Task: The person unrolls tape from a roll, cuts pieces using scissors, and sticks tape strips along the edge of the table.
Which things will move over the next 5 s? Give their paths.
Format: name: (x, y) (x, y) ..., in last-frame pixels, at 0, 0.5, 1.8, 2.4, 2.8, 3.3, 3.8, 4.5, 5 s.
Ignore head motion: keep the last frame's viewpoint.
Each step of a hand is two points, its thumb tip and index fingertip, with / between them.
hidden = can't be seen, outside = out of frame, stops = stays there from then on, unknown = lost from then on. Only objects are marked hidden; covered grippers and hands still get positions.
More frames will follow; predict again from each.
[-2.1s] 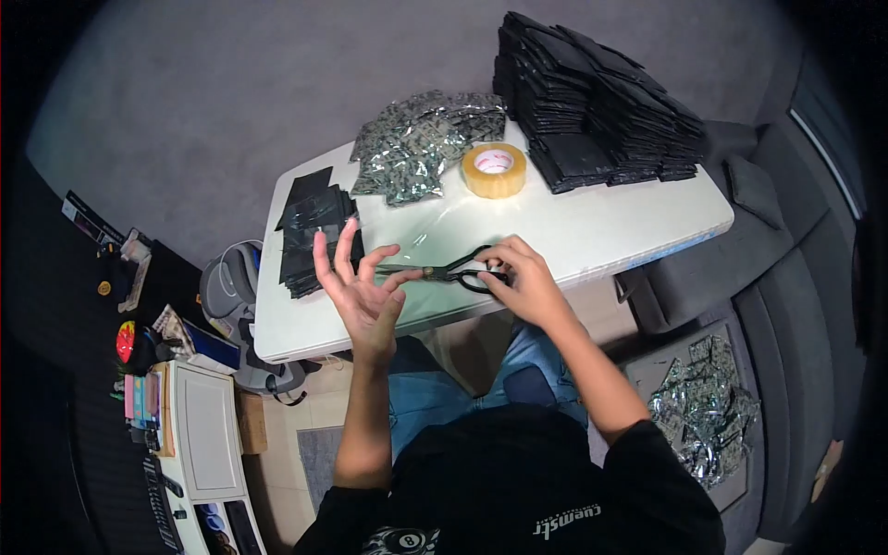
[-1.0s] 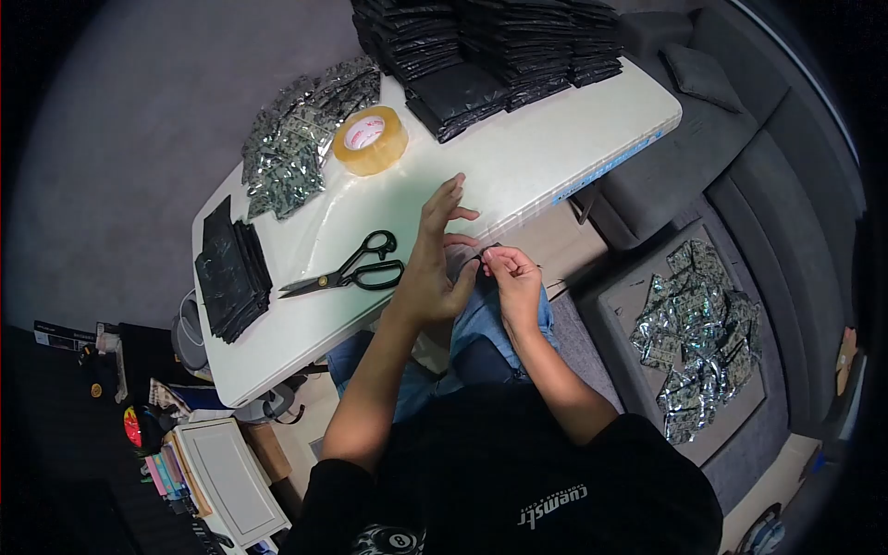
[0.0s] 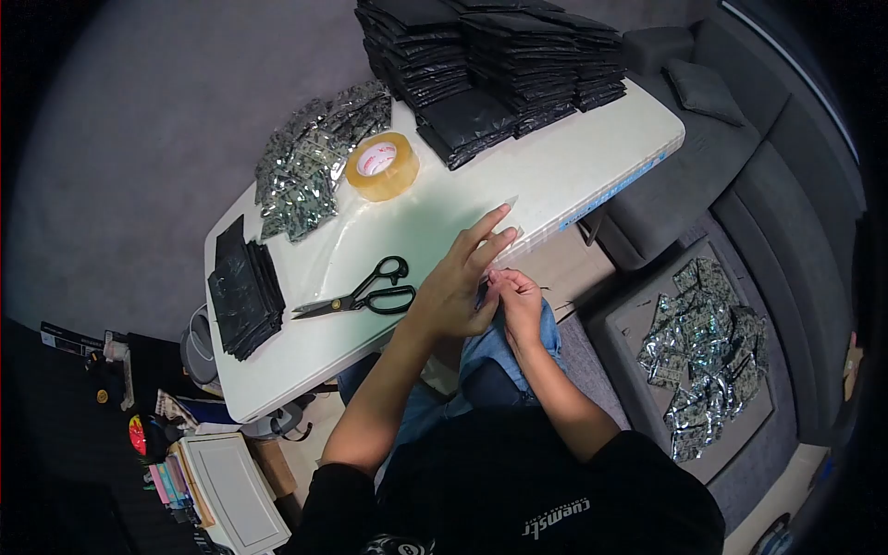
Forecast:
left hand: (495, 281)/(513, 228) (498, 278)/(531, 232) (466, 310)/(419, 236) (472, 304)/(447, 232) (471, 297)/(471, 239) (431, 302)/(397, 241) (441, 317)/(435, 258) (443, 316)/(469, 266) (445, 311)/(472, 267)
right hand: (493, 274)/(490, 276) (492, 274)/(502, 280) (481, 290)/(479, 287) (485, 282)/(487, 283) (482, 279)/(491, 290) (481, 296)/(479, 290) (471, 296)/(468, 293) stops

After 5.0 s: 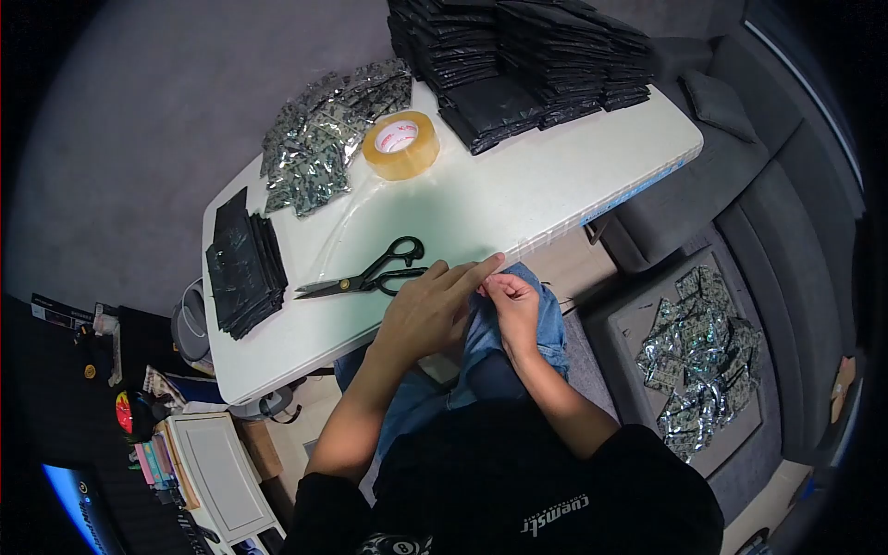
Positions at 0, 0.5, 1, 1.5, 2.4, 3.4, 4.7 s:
left hand: (465, 298)/(499, 254) (461, 288)/(494, 243) (420, 313)/(426, 256) (443, 334)/(451, 283) (462, 287)/(455, 282) (443, 270)/(441, 255) (349, 307)/(336, 288)
right hand: (485, 278)/(484, 278) (485, 278)/(499, 285) (473, 305)/(483, 308) (463, 296)/(459, 289) (471, 292)/(475, 289) (467, 290)/(492, 302) (310, 282)/(304, 279)

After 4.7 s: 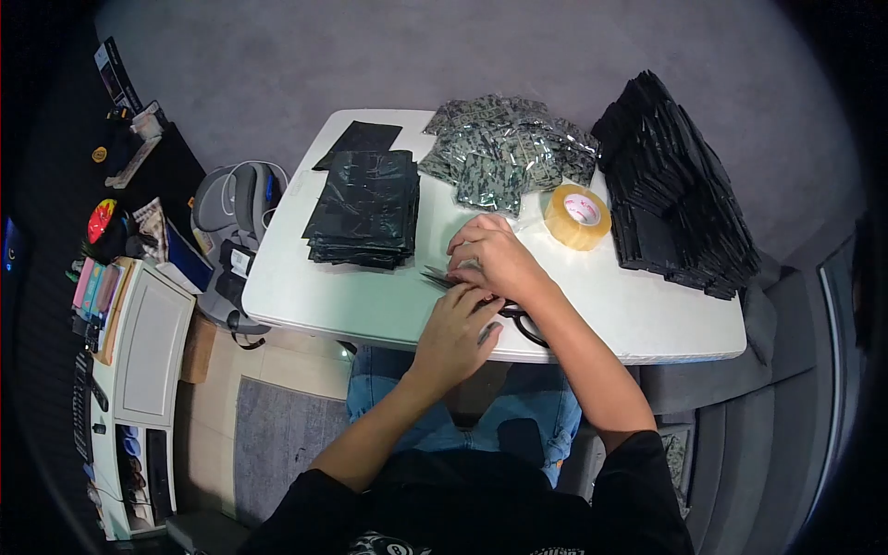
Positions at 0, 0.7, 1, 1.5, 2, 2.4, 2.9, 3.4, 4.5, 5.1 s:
left hand: (495, 324)/(500, 303) (482, 272)/(474, 256) (488, 263)/(484, 260) (453, 247)/(452, 243) (453, 272)/(452, 270) (454, 273)/(451, 270) (426, 263)/(424, 263) (431, 264)/(431, 263) (411, 276)/(421, 272) (427, 281)/(422, 280)
right hand: (462, 274)/(459, 268) (498, 269)/(495, 262) (530, 265)/(530, 222) (574, 237)/(578, 217) (569, 229)/(578, 211) (580, 237)/(579, 219) (526, 287)/(525, 276) (484, 272)/(475, 267) (434, 276)/(437, 265) (447, 283)/(446, 268)

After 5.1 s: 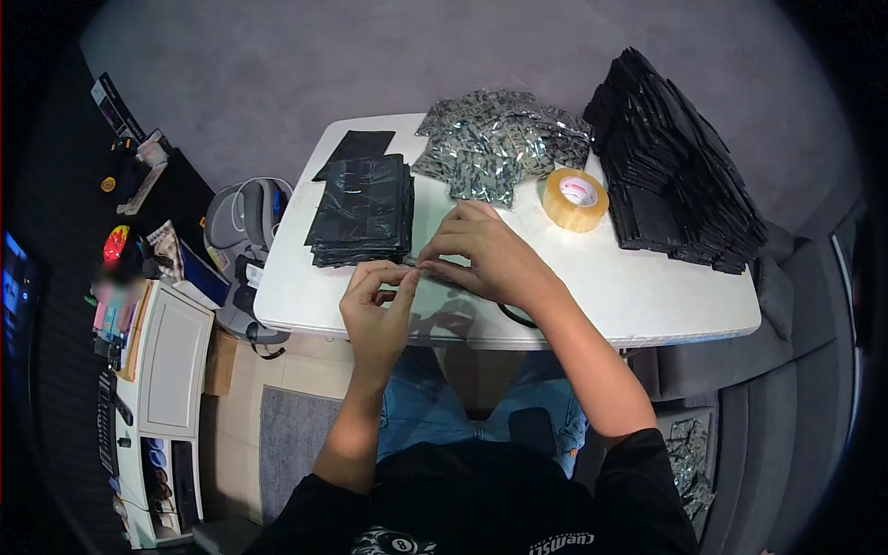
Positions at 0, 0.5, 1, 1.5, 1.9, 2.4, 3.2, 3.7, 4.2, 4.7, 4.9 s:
black scissors: (480, 293) (482, 287) (484, 293) (472, 360) (457, 374) (443, 345) (437, 331) stops
left hand: (415, 274)/(410, 274) (395, 265)/(396, 263) (396, 261)/(397, 261) (394, 260)/(398, 260) (396, 263)/(400, 259) (396, 262)/(404, 261) stops
right hand: (431, 273)/(429, 259) (522, 302)/(522, 280) (532, 311)/(525, 293) (502, 401)/(501, 378) (459, 421)/(452, 398) (441, 382)/(435, 365) (435, 363)/(426, 355) (434, 357)/(426, 354) (436, 355)/(426, 357) (437, 355)/(431, 359) (436, 355)/(433, 360)

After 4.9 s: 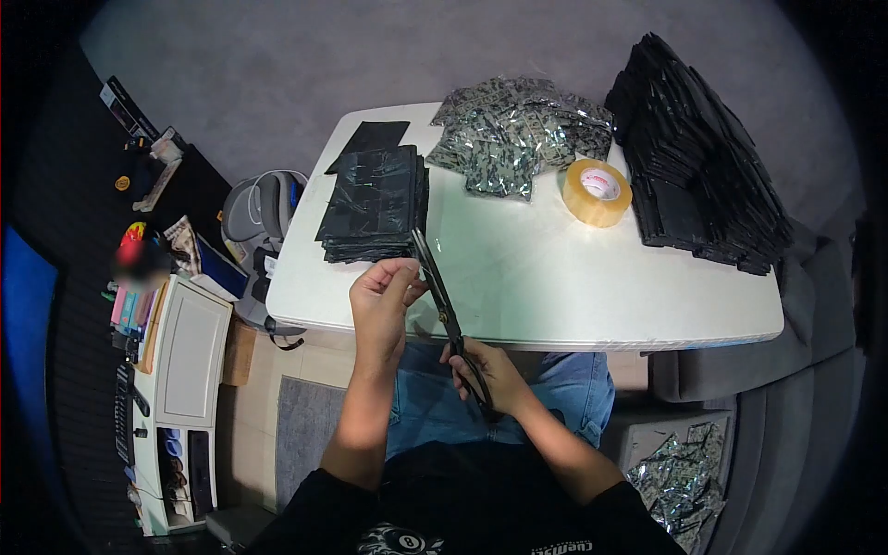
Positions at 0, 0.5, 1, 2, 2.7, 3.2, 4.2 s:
black scissors: (451, 327) (452, 326) (457, 327) (462, 338) (460, 337) (461, 353) (460, 334)
small piece of clear tape: hidden (418, 257) (372, 218) (425, 192) (420, 197) (410, 186) (385, 188)
left hand: (409, 266)/(416, 265) (412, 267)/(419, 267) (382, 261)/(369, 228) (438, 268)/(420, 190) (442, 266)/(413, 192) (431, 247)/(405, 181) (409, 249)/(380, 187)
right hand: (446, 357)/(443, 361) (447, 356)/(446, 360) (451, 362)/(444, 359) (457, 384)/(445, 369) (454, 377)/(437, 358) (454, 393)/(435, 363) (451, 363)/(447, 356)

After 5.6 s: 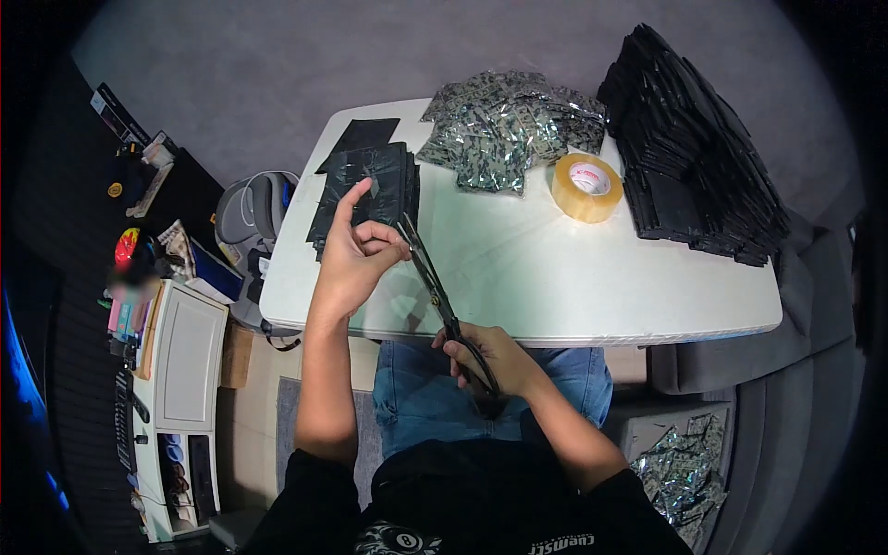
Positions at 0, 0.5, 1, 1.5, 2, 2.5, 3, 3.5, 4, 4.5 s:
black scissors: (447, 316) (446, 316) (447, 317) (448, 318) (452, 319) (538, 299) (551, 279) stops
small piece of clear tape: (373, 186) (374, 189) (373, 189) (372, 192) (304, 183) (317, 206) (358, 209) (375, 207) (379, 209) (417, 205)
small piece of clear tape: hidden hidden hidden (406, 241) (353, 209) (351, 210) (390, 214) (410, 218) (412, 217) (446, 214)
left hand: (404, 249)/(370, 184) (403, 249)/(369, 187) (403, 247)/(371, 188) (401, 244)/(369, 190) (340, 237)/(298, 181) (348, 243)/(310, 203) (393, 248)/(354, 211) (409, 260)/(368, 210) (429, 261)/(373, 212) (478, 265)/(412, 207)
right hand: (440, 343)/(440, 351) (441, 344)/(442, 354) (443, 343)/(444, 356) (445, 344)/(444, 356) (447, 348)/(450, 358) (571, 309)/(560, 277) (581, 272)/(561, 251) (477, 273)/(466, 253) (477, 246)/(480, 237) (482, 245)/(485, 233)

